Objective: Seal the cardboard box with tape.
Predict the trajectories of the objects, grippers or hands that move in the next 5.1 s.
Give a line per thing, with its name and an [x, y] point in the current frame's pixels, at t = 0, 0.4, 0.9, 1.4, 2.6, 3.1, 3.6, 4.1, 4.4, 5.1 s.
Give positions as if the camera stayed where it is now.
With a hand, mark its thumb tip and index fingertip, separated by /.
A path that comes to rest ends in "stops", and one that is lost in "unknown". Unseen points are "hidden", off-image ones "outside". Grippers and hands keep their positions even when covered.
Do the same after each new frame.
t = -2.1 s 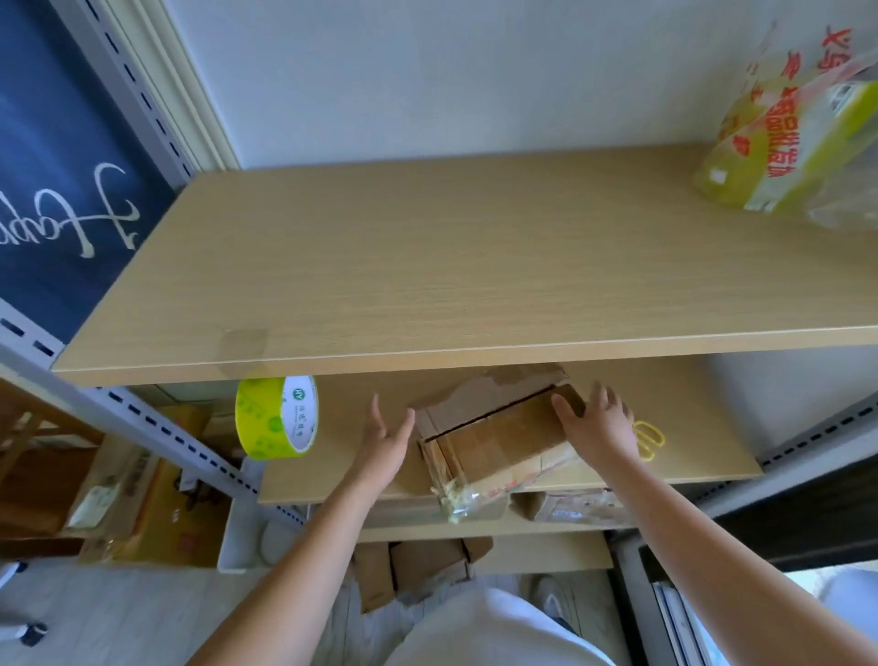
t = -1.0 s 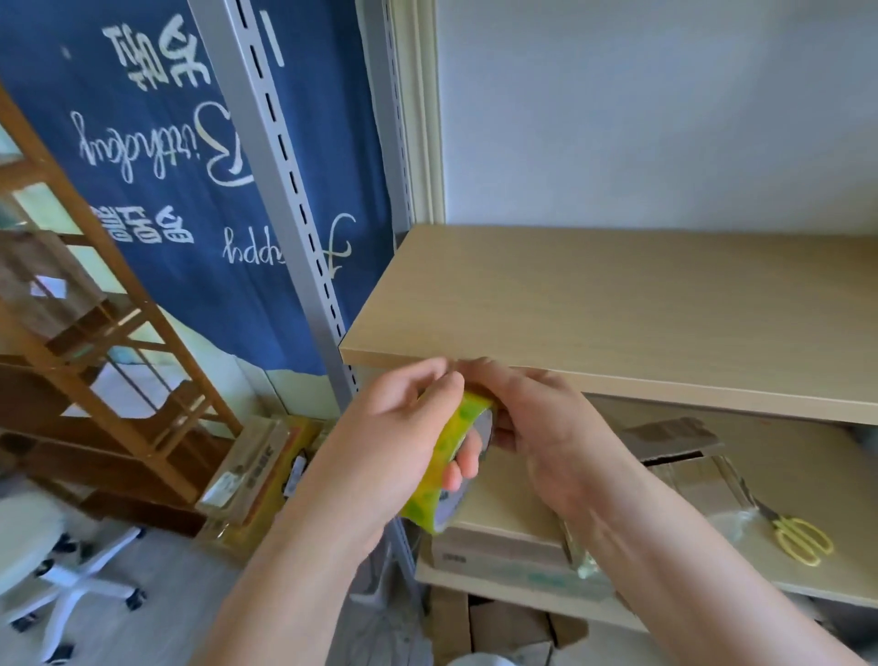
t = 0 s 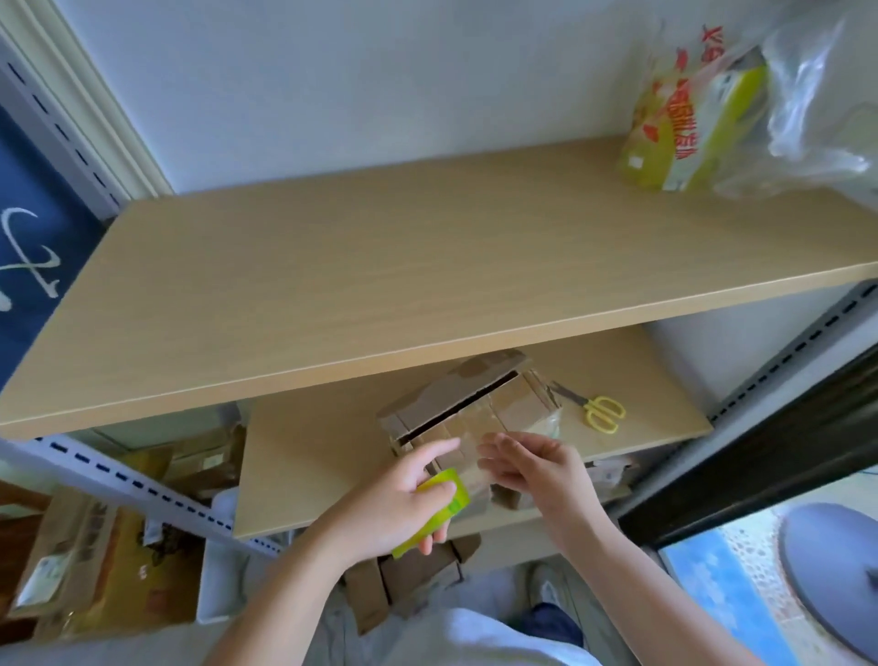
small brown cardboard box: [469, 416] [469, 416] [469, 416] [469, 416] [469, 416] [466, 435] [463, 450] [460, 434] [456, 431] [470, 430]
yellow-green tape roll: [429, 512] [386, 489] [478, 419] [455, 435] hidden hidden [474, 402] [373, 458] [350, 496] [359, 486]
left hand: [454, 476]/[466, 434] [436, 455]/[419, 395] [473, 417]/[467, 361] [469, 414]/[467, 363] unknown
right hand: [502, 438]/[486, 439] [565, 381]/[554, 383] [520, 371]/[477, 398] [539, 392]/[530, 391] unknown

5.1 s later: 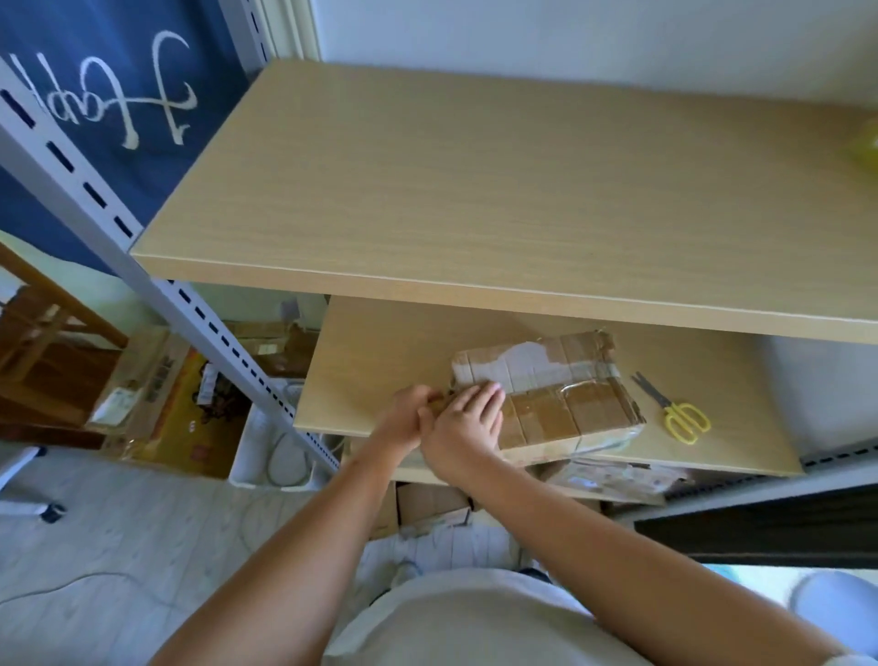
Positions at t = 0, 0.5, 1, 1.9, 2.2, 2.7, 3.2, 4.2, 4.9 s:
small brown cardboard box: [546, 397] [544, 396] [537, 399] [593, 378] stops
yellow-green tape roll: [426, 417] [431, 413] [402, 408] [493, 415] [478, 420] [475, 422] [472, 423] [446, 433] [444, 440]
yellow-handled scissors: [674, 411] [674, 411] [664, 408] [546, 367] [513, 361] [534, 422] [522, 438] [519, 435] [538, 443]
left hand: [454, 403]/[441, 424] [449, 399]/[427, 417] [490, 385]/[443, 349] [505, 395]/[511, 392] [504, 392]/[506, 410] [507, 398]/[502, 403] [501, 398]/[505, 400] [481, 406]/[475, 413] [473, 409]/[472, 416]
right hand: [432, 400]/[486, 380] [482, 421]/[505, 355] [688, 422]/[684, 418] [547, 369]/[555, 363] [514, 365]/[524, 368] [524, 417]/[538, 440] [505, 426]/[529, 467] [522, 434]/[512, 453] [548, 444]/[549, 480]

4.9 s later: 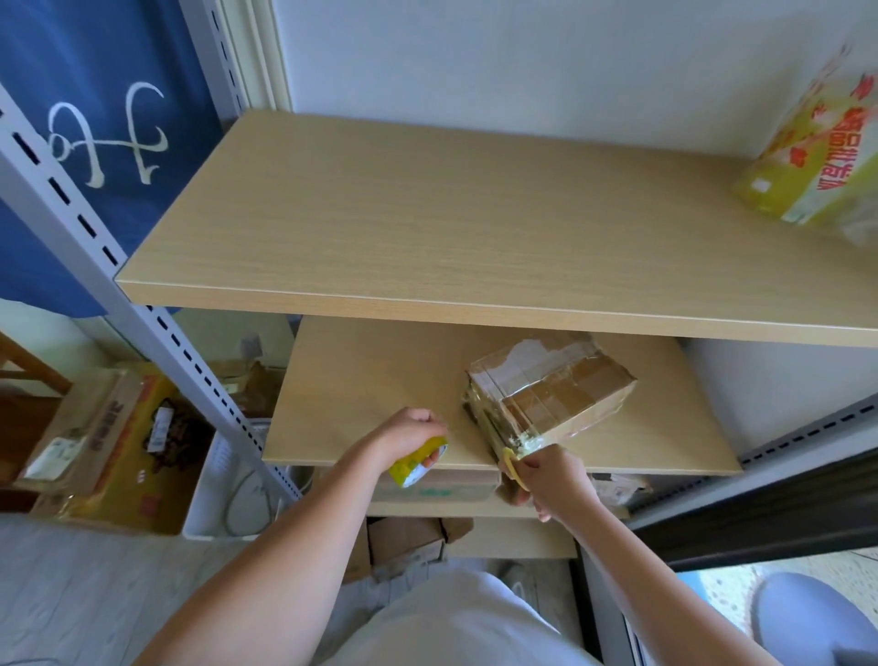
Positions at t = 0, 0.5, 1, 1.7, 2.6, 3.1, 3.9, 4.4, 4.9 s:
small brown cardboard box: [547, 391] [547, 391] [547, 391] [547, 391] [547, 391] [547, 391] [556, 408] [534, 431] [516, 426]
yellow-green tape roll: [417, 460] [421, 415] [436, 399] [412, 409] [393, 364] stops
yellow-handled scissors: [506, 457] [465, 356] [520, 239] stops
left hand: [443, 427]/[443, 435] [438, 379]/[439, 391] [431, 357]/[456, 356] [437, 369]/[425, 317] [397, 303]/[408, 312] [437, 418]/[444, 421] [538, 448]/[506, 379] [518, 408]/[488, 399] [508, 403]/[455, 398]
right hand: [516, 455]/[519, 489] [484, 376]/[504, 364] [540, 224]/[535, 232] [432, 337]/[421, 343] [378, 263]/[416, 186] [588, 399]/[589, 386] [568, 418]/[610, 413] [562, 429]/[569, 428] [533, 422]/[548, 405]

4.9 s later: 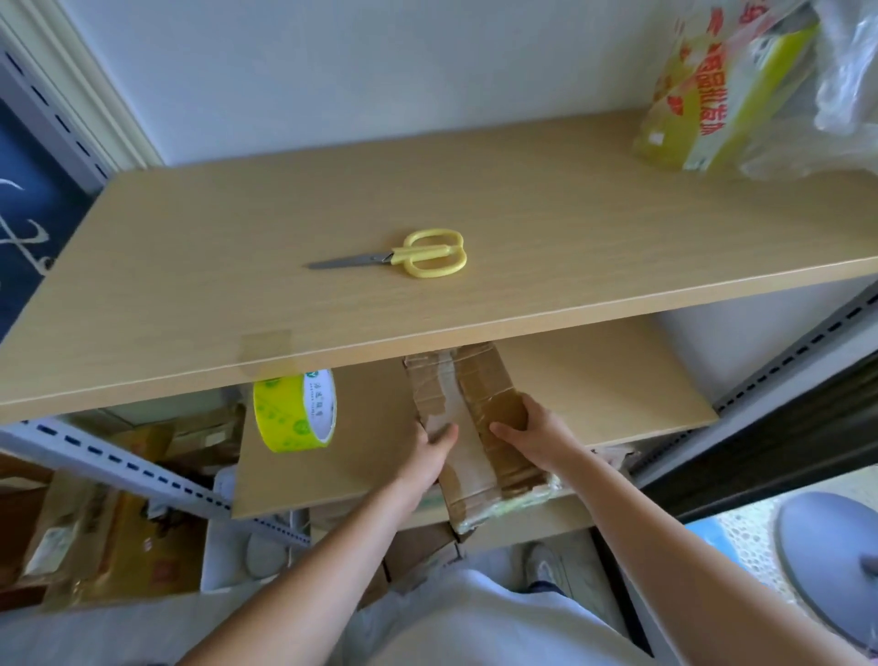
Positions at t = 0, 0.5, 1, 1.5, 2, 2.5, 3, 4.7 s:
small brown cardboard box: [476, 430] [476, 430] [479, 439] [485, 435] [461, 424] [461, 424] [461, 424] [487, 410]
yellow-green tape roll: [295, 409] [295, 409] [295, 409] [295, 409] [295, 409] [281, 452] [425, 501] [553, 484]
left hand: [458, 411]/[413, 414] [449, 432]/[439, 432] [442, 460]/[429, 472] [416, 427]/[413, 452] [223, 447]/[235, 446] [260, 400]/[285, 399] [433, 512]/[404, 411] [570, 464]/[575, 472]
right hand: [490, 423]/[507, 399] [514, 415]/[495, 364] [496, 414]/[465, 370] [539, 399]/[550, 407] [441, 400]/[413, 367] [263, 377]/[268, 434] [438, 416]/[426, 444] [502, 394]/[489, 338]

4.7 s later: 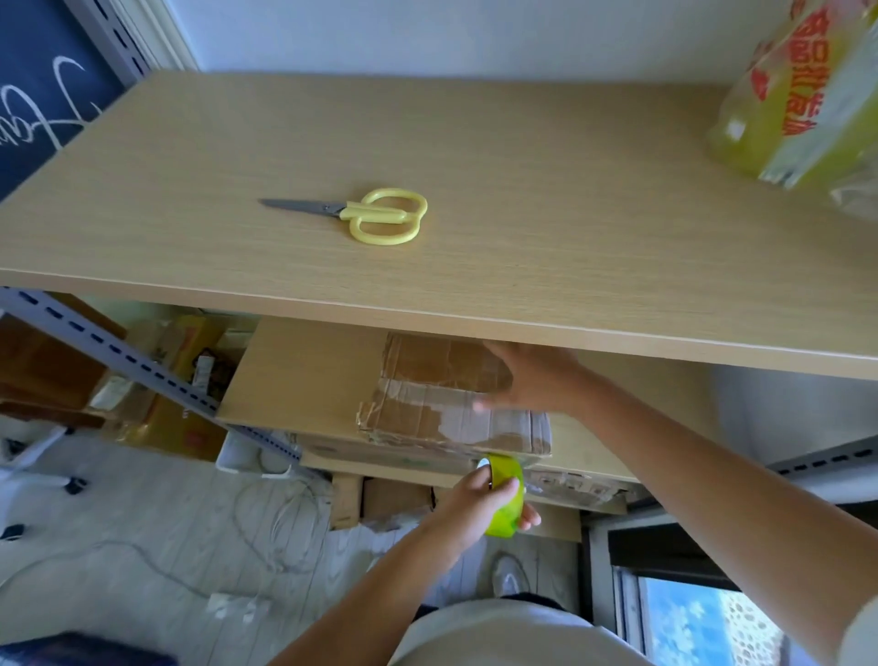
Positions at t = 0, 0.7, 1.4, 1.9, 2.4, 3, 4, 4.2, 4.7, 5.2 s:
small brown cardboard box: [456, 398] [449, 402] [477, 379] [487, 382] [502, 391] [538, 402] [571, 413] [573, 411] [563, 412] [558, 412]
yellow-green tape roll: [502, 494] [489, 506] [527, 423] [486, 464] [486, 454] [460, 475] [481, 452] [489, 454] [521, 420] [495, 434]
left hand: [519, 482]/[522, 492] [502, 480]/[502, 495] [540, 407]/[541, 436] [504, 459]/[498, 476] [502, 454]/[505, 475] [490, 450]/[470, 470] [519, 435]/[478, 442] [522, 434]/[489, 442] [554, 406]/[495, 421] [514, 426]/[490, 444]
right hand: [467, 388]/[486, 325] [494, 483]/[472, 363] [534, 364]/[535, 368] [492, 399]/[545, 337] [504, 404]/[536, 361] [577, 386]/[609, 365] [604, 431]/[600, 421] [589, 406]/[646, 374] [586, 386]/[625, 363] [533, 393]/[637, 383]

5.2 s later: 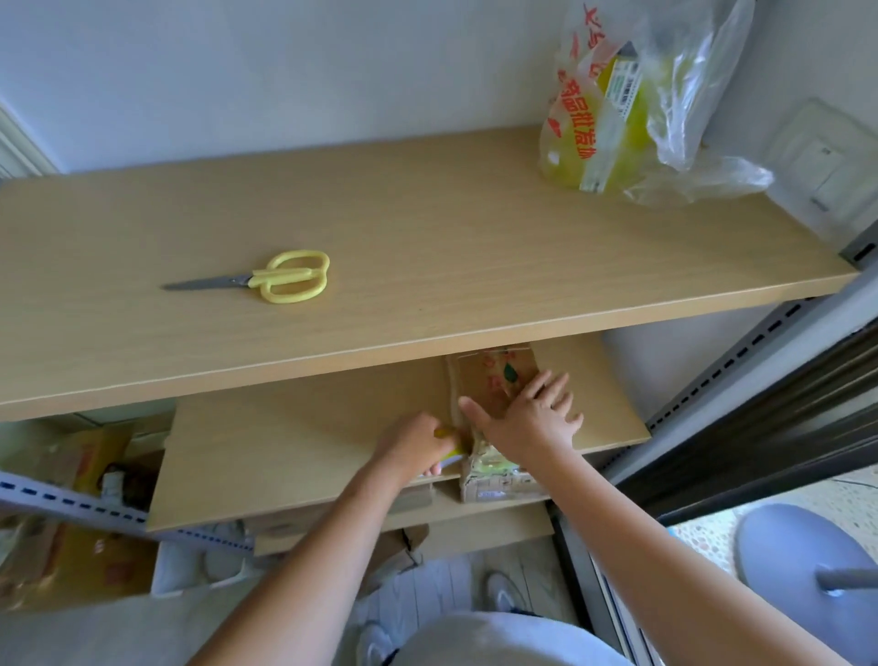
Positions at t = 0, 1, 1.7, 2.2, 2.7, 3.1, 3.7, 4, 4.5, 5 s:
small brown cardboard box: [494, 412] [459, 416] [365, 439] stops
yellow-green tape roll: [444, 448] [386, 471] [379, 475] [379, 475] [391, 469] [393, 496] [393, 498] [395, 498] [397, 498] [362, 520]
yellow-handled scissors: [261, 279] [261, 279] [261, 279] [269, 304] [422, 429] [429, 422] [446, 522] [450, 526] [427, 498] [423, 494]
left hand: [460, 437]/[443, 460] [415, 446]/[378, 468] [385, 402]/[380, 386] [327, 388]/[350, 400] [404, 461]/[402, 451] [433, 471]/[430, 469] [413, 465]/[421, 475] [413, 466]/[418, 474] [413, 463]/[411, 459] [384, 486]/[391, 499]
right hand: [467, 401]/[549, 368] [500, 413]/[517, 404] [241, 306]/[262, 322] [285, 290]/[313, 294] [424, 450]/[435, 456] [429, 438]/[447, 412] [431, 521]/[470, 562] [432, 518]/[471, 562] [417, 489]/[458, 525] [419, 506]/[442, 523]

